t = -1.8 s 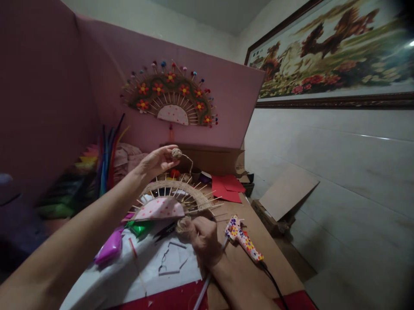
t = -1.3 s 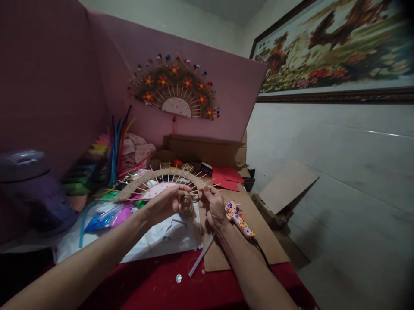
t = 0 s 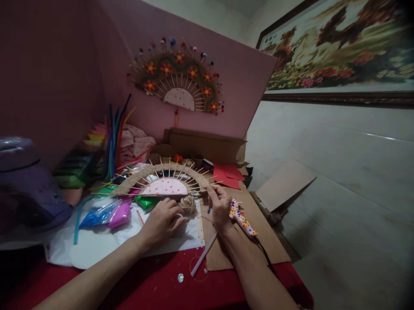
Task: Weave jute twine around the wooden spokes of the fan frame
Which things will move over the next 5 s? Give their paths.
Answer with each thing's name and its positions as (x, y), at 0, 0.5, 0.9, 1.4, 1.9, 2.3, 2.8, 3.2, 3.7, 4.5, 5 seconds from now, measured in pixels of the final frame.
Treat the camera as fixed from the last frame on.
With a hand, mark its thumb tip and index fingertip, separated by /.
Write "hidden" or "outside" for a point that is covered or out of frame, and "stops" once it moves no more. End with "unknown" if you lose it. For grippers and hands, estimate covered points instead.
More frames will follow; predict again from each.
jute twine strand: (207, 189) (185, 206) (182, 207) (185, 208) (186, 208) (185, 208) (183, 208) (180, 204) (180, 202) (183, 204) (183, 206)
left hand: (187, 218)/(184, 218) (185, 206)/(184, 207) (181, 202)/(181, 210) (184, 208)/(184, 208) (185, 209)/(185, 209) (185, 209)/(182, 212) (183, 208)/(182, 213) (169, 195)/(169, 201) (169, 201)/(170, 203) (180, 202)/(178, 214) (184, 207)/(177, 217)
right hand: (208, 187)/(204, 189) (186, 210)/(182, 216) (186, 211)/(182, 216) (187, 211)/(185, 215) (188, 211)/(187, 217) (188, 210)/(187, 219) (187, 209)/(187, 218) (191, 206)/(191, 216) (191, 204)/(189, 212) (187, 207)/(185, 213) (185, 208)/(186, 210)

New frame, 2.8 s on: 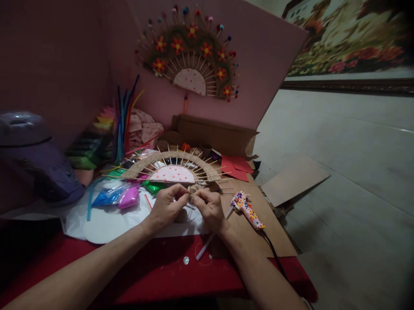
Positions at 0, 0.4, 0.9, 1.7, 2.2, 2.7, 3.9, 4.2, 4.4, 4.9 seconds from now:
jute twine strand: (190, 195) (187, 190) (187, 189) (191, 191) (190, 193) (190, 188) (181, 189) (180, 189) (180, 187) (189, 190)
left hand: (190, 195)/(188, 200) (176, 182)/(176, 188) (176, 187)/(177, 189) (188, 189)/(185, 201) (192, 194)/(183, 203) (189, 189)/(190, 188) (175, 176)/(171, 185) (174, 174)/(172, 183) (173, 173)/(171, 180) (188, 189)/(186, 194)
right hand: (194, 197)/(194, 205) (199, 194)/(198, 203) (199, 192)/(196, 200) (195, 194)/(192, 200) (192, 195)/(193, 197) (194, 193)/(194, 197) (189, 196)/(189, 201) stops

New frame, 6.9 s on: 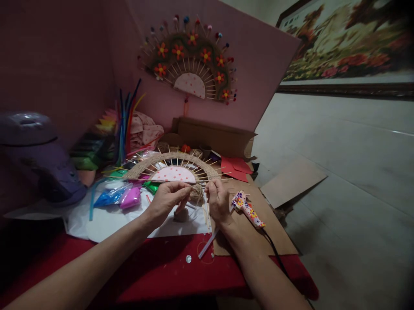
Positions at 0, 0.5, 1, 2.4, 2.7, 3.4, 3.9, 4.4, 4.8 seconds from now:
jute twine strand: (197, 187) (191, 192) (191, 193) (192, 193) (191, 195) (190, 181) (204, 185) (193, 191) (189, 186)
left hand: (192, 188)/(191, 197) (190, 195)/(189, 199) (191, 195)/(189, 201) (192, 197)/(192, 203) (189, 197)/(186, 205) (172, 181)/(171, 192) (199, 240)/(205, 238) (193, 193)/(189, 199) (179, 188)/(186, 184)
right hand: (210, 183)/(207, 190) (193, 193)/(193, 197) (192, 195)/(192, 197) (194, 197)/(192, 197) (193, 198)/(192, 198) (208, 184)/(210, 186) (206, 185)/(207, 187) (195, 193)/(197, 195) (197, 193)/(195, 193)

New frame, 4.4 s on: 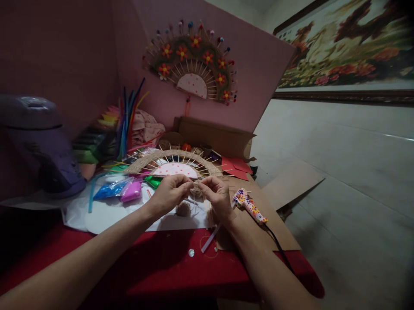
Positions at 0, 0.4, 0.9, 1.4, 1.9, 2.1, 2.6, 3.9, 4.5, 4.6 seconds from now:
left hand: (196, 184)/(192, 191) (182, 180)/(189, 176) (195, 184)/(193, 193) (193, 189)/(197, 192) (197, 189)/(198, 194) (197, 185)/(197, 191) (195, 182)/(193, 190) (197, 183)/(190, 189) (194, 187)/(195, 190) (194, 189)/(196, 192)
right hand: (198, 184)/(200, 187) (199, 185)/(198, 187) (205, 184)/(202, 180) (198, 189)/(193, 186) (204, 182)/(202, 185) (213, 178)/(210, 178) (200, 191)/(201, 194) (205, 181)/(202, 179) (197, 188)/(195, 188) (198, 188)/(196, 190)

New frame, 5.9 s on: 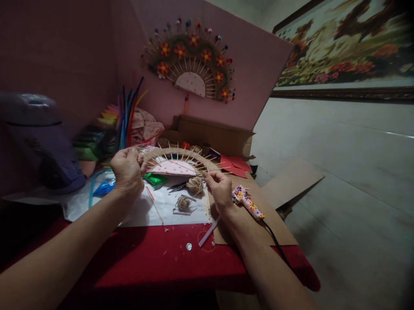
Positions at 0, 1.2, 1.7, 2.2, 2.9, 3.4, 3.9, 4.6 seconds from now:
jute twine strand: (175, 167) (192, 180) (197, 174) (192, 177) stops
left hand: (141, 147)/(139, 152) (195, 182)/(193, 186) (186, 174)/(183, 181) (191, 182)/(187, 188) (187, 178)/(188, 176) (185, 171)/(186, 182) (192, 176)/(190, 184) (193, 182)/(190, 186)
right hand: (204, 171)/(205, 179) (196, 182)/(194, 181) (214, 171)/(210, 176) (200, 180)/(196, 176) (198, 181)/(196, 184) stops

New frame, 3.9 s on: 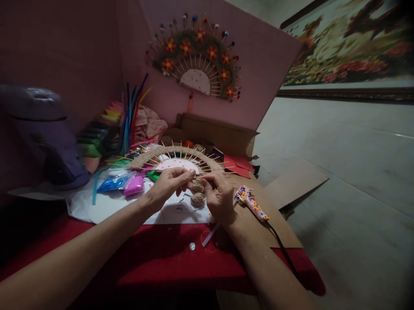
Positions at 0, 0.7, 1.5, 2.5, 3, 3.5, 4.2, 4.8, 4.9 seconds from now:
left hand: (197, 175)/(195, 183) (198, 181)/(195, 185) (197, 181)/(194, 184) (198, 184)/(196, 187) (196, 183)/(193, 188) (193, 182)/(195, 185) stops
right hand: (204, 181)/(201, 182) (203, 180)/(201, 181) (198, 183)/(194, 182) (199, 181)/(197, 181) (197, 182)/(195, 184) stops

